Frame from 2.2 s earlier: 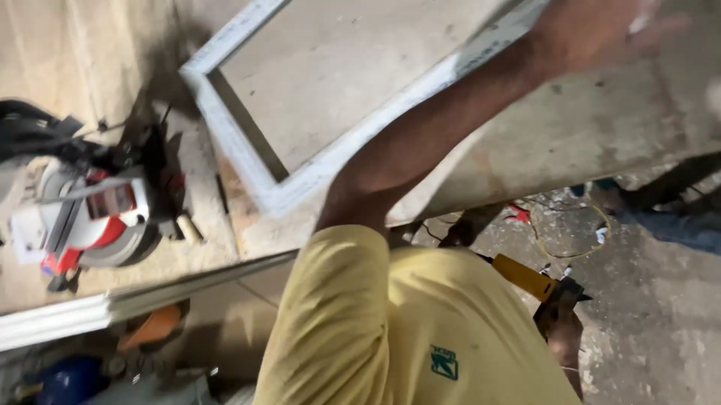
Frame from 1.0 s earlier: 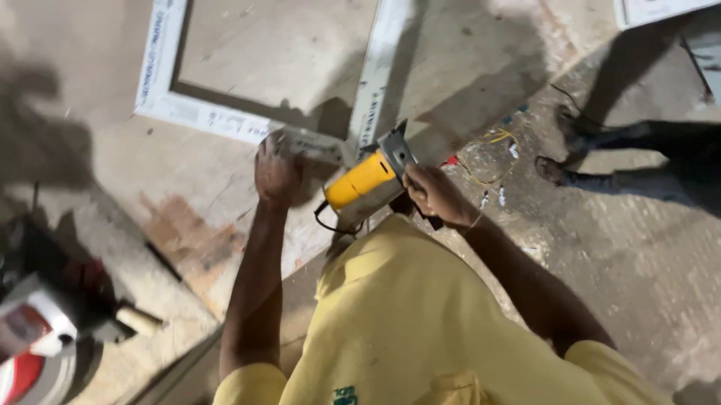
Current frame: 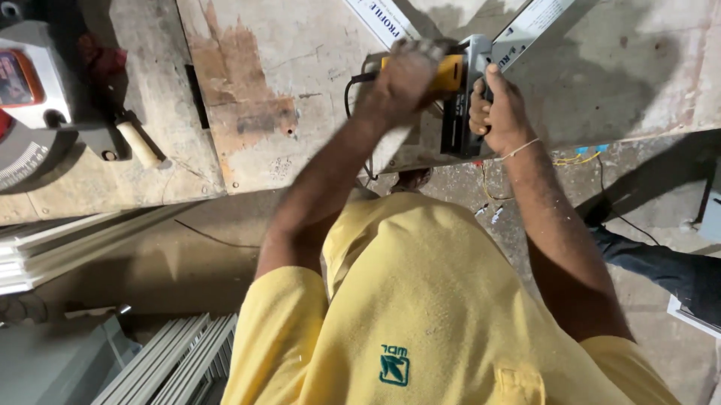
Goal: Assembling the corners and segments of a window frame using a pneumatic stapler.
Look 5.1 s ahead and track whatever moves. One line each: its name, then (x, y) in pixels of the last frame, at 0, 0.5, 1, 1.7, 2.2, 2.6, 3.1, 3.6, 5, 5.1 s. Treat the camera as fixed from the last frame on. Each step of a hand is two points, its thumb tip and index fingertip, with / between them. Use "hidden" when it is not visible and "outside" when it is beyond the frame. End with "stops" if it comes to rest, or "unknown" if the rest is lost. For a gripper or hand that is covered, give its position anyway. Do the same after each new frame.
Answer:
yellow and black corded power tool: (451, 81) (451, 113) (450, 83) (452, 85) (453, 75) (455, 107) (456, 111) (452, 91) (514, 246) (519, 245)
white window frame with printed film: (462, 17) (462, 17) (462, 17) (462, 17) (462, 17) (462, 17) (462, 17) (462, 17) (434, 49) (446, 42)
left hand: (453, 94)/(441, 43) (443, 151)/(448, 111) (455, 96)/(444, 65) (448, 96)/(449, 53) (457, 76)/(448, 47) (450, 135)/(453, 98) (440, 143)/(450, 110) (446, 99)/(454, 64) (410, 174)/(383, 119) (444, 166)/(416, 118)
right hand: (493, 65)/(480, 90) (495, 62)/(480, 88) (490, 56)/(475, 84) (494, 58)/(480, 85) (492, 59)/(479, 87) (493, 61)/(480, 89) (496, 63)/(481, 90) (495, 64)/(478, 91) (538, 266)/(524, 278) (543, 263)/(531, 277)

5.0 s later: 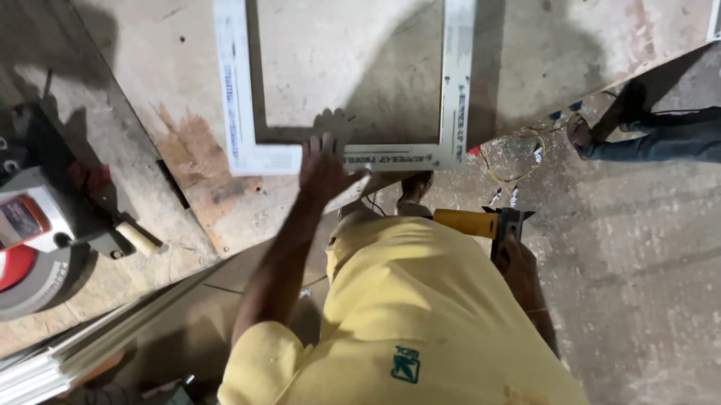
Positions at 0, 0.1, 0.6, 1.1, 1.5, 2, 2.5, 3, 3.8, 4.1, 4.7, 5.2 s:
yellow and black corded power tool: (484, 225) (487, 222) (483, 208) (443, 100) (443, 99) (447, 129) (443, 102) (443, 105) (441, 101) (442, 124) (483, 202) (532, 259)
white window frame with printed film: (347, 73) (351, 66) (424, 47) (433, 51) (433, 51) (433, 51) (433, 51) (433, 51) (433, 51) (433, 51) (401, 21) (424, 8)
left hand: (371, 179)/(339, 139) (398, 166)/(363, 131) (423, 114)/(412, 70) (418, 101)/(407, 94) (431, 111)/(410, 76) (443, 164)/(445, 127) (443, 105)/(434, 75) (432, 118)/(436, 80) (440, 107)/(435, 78) (438, 150)/(440, 116) (407, 117)/(415, 125) (449, 164)/(449, 171)
right hand: (510, 238)/(501, 253) (511, 234)/(504, 250) (523, 217)/(508, 235) (479, 86)/(464, 108) (475, 82)/(466, 104) (476, 81)/(466, 106) (473, 82)/(464, 106) (474, 84)/(465, 108) (472, 82)/(463, 106) (471, 82)/(462, 108) (514, 210)/(504, 225) (527, 278)/(533, 268)

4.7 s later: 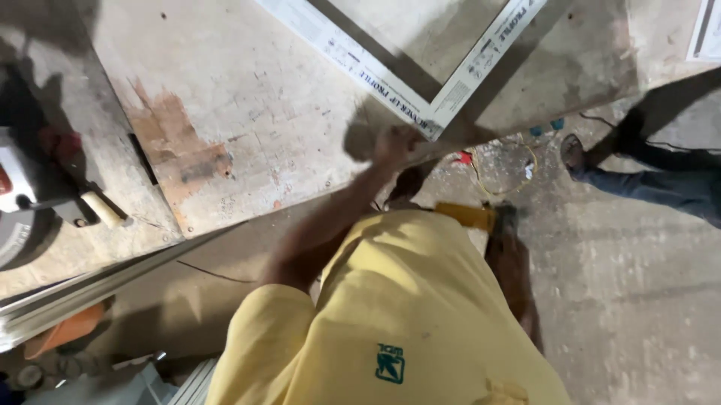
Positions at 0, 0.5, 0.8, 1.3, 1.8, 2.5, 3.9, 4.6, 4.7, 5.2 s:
yellow and black corded power tool: (479, 218) (523, 280) (522, 275) (512, 276) (528, 282) (510, 262) (398, 149) (406, 164) (402, 154) (410, 174)
white window frame with printed film: (417, 39) (439, 29) (412, 52) (290, 110) (246, 109) (309, 121) stops
left hand: (414, 130)/(421, 138) (450, 179)/(449, 185) (401, 204)/(402, 204) (195, 235)/(206, 217) (136, 208)/(101, 200) (385, 195)/(335, 144) (375, 140)/(347, 121) (407, 179)/(398, 154) (398, 160)/(390, 136) (412, 208)/(400, 168)
right hand: (508, 229)/(497, 243) (516, 297)/(523, 288) (516, 294)/(518, 288) (525, 280)/(525, 298) (496, 276)/(501, 267) (503, 280)/(509, 267) (420, 129)/(421, 154) stops

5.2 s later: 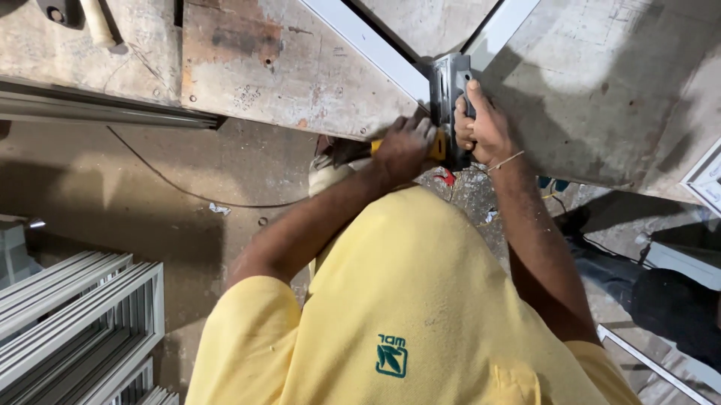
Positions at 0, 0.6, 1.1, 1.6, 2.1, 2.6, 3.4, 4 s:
yellow and black corded power tool: (444, 129) (441, 126) (440, 99) (438, 97) (460, 220) (468, 220) (479, 119) (460, 84)
white window frame with printed film: (426, 25) (426, 25) (426, 25) (426, 25) (397, 16) (512, 16) (544, 9) outside
left hand: (433, 164)/(434, 121) (448, 164)/(439, 122) (434, 109)/(431, 65) (422, 88)/(416, 87) (314, 49)/outside (421, 131)/(408, 93) (432, 50)/(415, 16) (458, 64)/(426, 49)
right hand: (476, 82)/(462, 109) (477, 86)/(460, 111) (479, 82)/(464, 108) (467, 95)/(452, 122) (467, 241)/(473, 237) (477, 240)/(474, 247) (519, 132)/(497, 150) (503, 89)/(483, 109)

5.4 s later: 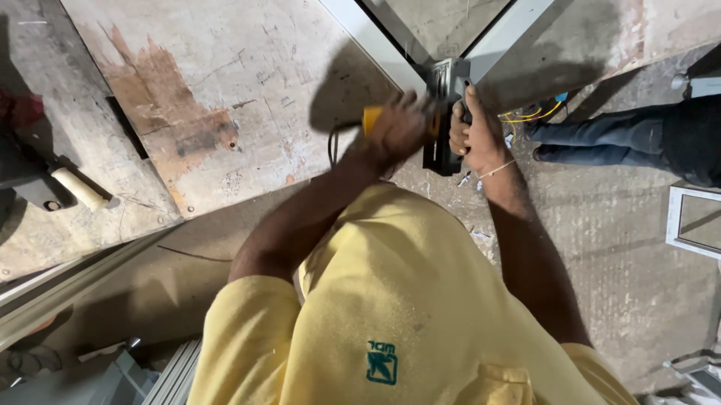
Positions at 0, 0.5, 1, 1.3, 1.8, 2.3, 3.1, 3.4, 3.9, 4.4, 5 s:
yellow and black corded power tool: (435, 119) (430, 132) (425, 114) (436, 130) (512, 234) (358, 286) outside stops
white window frame with printed film: (439, 25) (439, 25) (439, 25) (439, 25) (439, 25) (439, 25) outside (345, 39) outside (408, 89) (116, 376)
left hand: (435, 139)/(438, 101) (422, 154)/(425, 125) (423, 126)/(421, 85) (425, 153)/(427, 113) (442, 199)/(429, 170) (355, 227)/(333, 194) (254, 153)/(240, 141) (176, 55)/(207, 53) (152, 86)/(167, 54) (244, 306)/(221, 217) outside
right hand: (474, 88)/(459, 114) (470, 88)/(456, 114) (466, 90)/(453, 116) (460, 97)/(448, 121) (539, 210)/(518, 225) (417, 210)/(421, 215) (372, 164)/(388, 138) (431, 262)/(457, 252) (408, 219)/(418, 204) (557, 20)/(518, 30) (226, 203)/(222, 166)

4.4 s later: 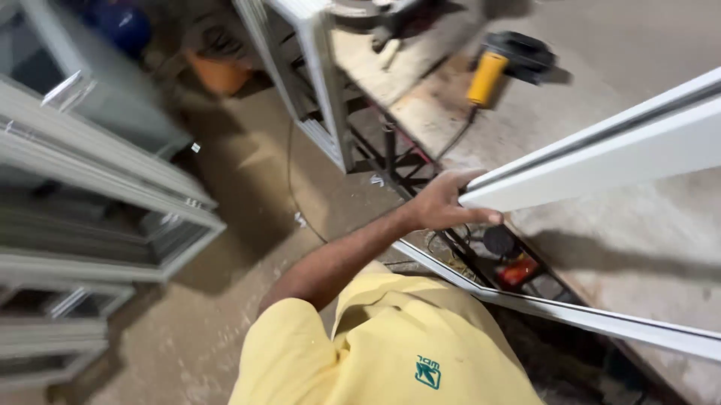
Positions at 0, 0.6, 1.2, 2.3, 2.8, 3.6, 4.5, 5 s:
white window frame with printed film: (586, 231) (308, 216) (75, 190) (118, 122) (99, 99) (106, 77) (123, 140) (123, 140)
plain white window frame: hidden (49, 377) (49, 377) (49, 377) (49, 377) (49, 377) (25, 375) (36, 360)
left hand: (495, 223)/(502, 188) (144, 265)/(169, 232) (120, 258)/(84, 241) (301, 320)/(322, 321) (232, 312)/(246, 311) (88, 379)/(99, 364) outside outside
right hand: (688, 289)/(656, 272) (466, 191)/(470, 177) (65, 83)/(111, 116) (110, 94)/(94, 71) (119, 65)/(75, 33) (155, 85)/(128, 43) (228, 179)/(239, 167) (212, 174)/(224, 160)

